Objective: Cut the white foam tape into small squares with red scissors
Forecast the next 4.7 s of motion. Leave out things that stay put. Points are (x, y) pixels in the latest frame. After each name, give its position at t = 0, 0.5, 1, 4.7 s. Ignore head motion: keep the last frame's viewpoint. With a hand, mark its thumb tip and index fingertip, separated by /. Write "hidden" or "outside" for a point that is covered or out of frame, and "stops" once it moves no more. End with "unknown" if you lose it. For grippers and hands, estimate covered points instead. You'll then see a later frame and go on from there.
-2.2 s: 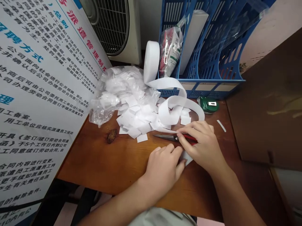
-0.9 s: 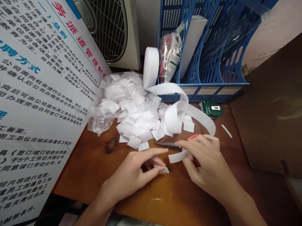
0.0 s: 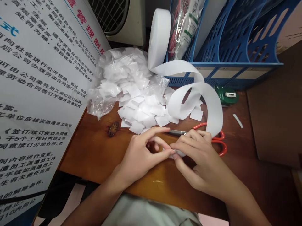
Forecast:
white foam tape strip: (196, 91) (195, 92) (191, 91) (181, 98)
small white tape square: (174, 153) (170, 152) (170, 149) (153, 154)
left hand: (174, 151)/(171, 131) (172, 151)/(172, 149) (170, 150)/(170, 148) (152, 153)/(156, 146)
right hand: (178, 153)/(172, 156) (179, 152)/(172, 145) (178, 151)/(172, 142) unknown

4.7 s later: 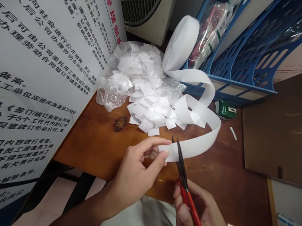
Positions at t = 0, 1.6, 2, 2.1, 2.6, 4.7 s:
red-handled scissors: hidden hidden hidden (222, 180) (227, 175) (212, 178)
small white tape square: (168, 153) (168, 154) (164, 146) (159, 132) (155, 104) (179, 152)
small white tape square: hidden hidden (165, 146) (160, 132) (158, 104) hidden
left hand: (167, 152)/(172, 146) (167, 152)/(172, 146) (162, 146)/(163, 140) (157, 132)/(153, 130) (152, 106)/(155, 106) (177, 150)/(179, 149)

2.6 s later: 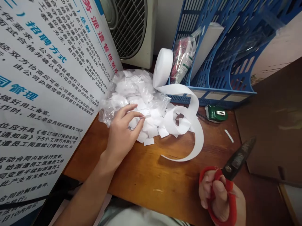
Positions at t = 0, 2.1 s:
red-handled scissors: (225, 180) (210, 184)
small white tape square: (144, 117) (173, 158)
left hand: (142, 118)/(144, 118) (171, 157)/(173, 156)
right hand: (214, 180)/(207, 180) (208, 200)/(212, 186)

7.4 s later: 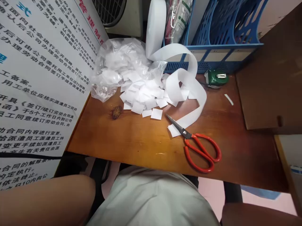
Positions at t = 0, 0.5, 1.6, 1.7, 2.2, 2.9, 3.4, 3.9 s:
red-handled scissors: (193, 140) (193, 140) (246, 152) (253, 141) (231, 125) (218, 125) (217, 127) (218, 131)
small white tape square: (174, 131) (174, 131) (175, 129) (180, 131) (177, 127) (174, 120) (172, 123) (174, 127)

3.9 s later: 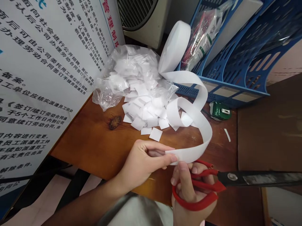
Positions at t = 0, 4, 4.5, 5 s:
red-handled scissors: (217, 181) hidden hidden (195, 183)
small white tape square: (172, 157) (164, 157) (163, 156) (162, 160)
left hand: (180, 160)/(177, 153) (166, 151)/(167, 151) (165, 151)/(165, 149) (164, 157)/(163, 157)

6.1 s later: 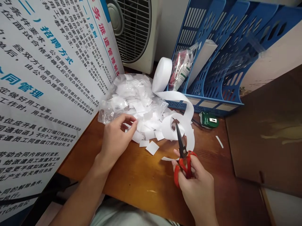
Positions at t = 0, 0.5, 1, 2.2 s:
red-handled scissors: (184, 157) (192, 154) (193, 158) (189, 156)
white foam tape strip: (183, 121) (185, 120) (184, 122) (182, 128)
small white tape square: (135, 122) (162, 153) (169, 163) (169, 165)
left hand: (137, 122)/(137, 121) (160, 155)/(156, 157) (171, 165)/(163, 169) (166, 161)/(166, 161)
right hand: (174, 164)/(177, 162) (180, 160)/(182, 155) (179, 162)/(181, 156) (179, 163)/(179, 159)

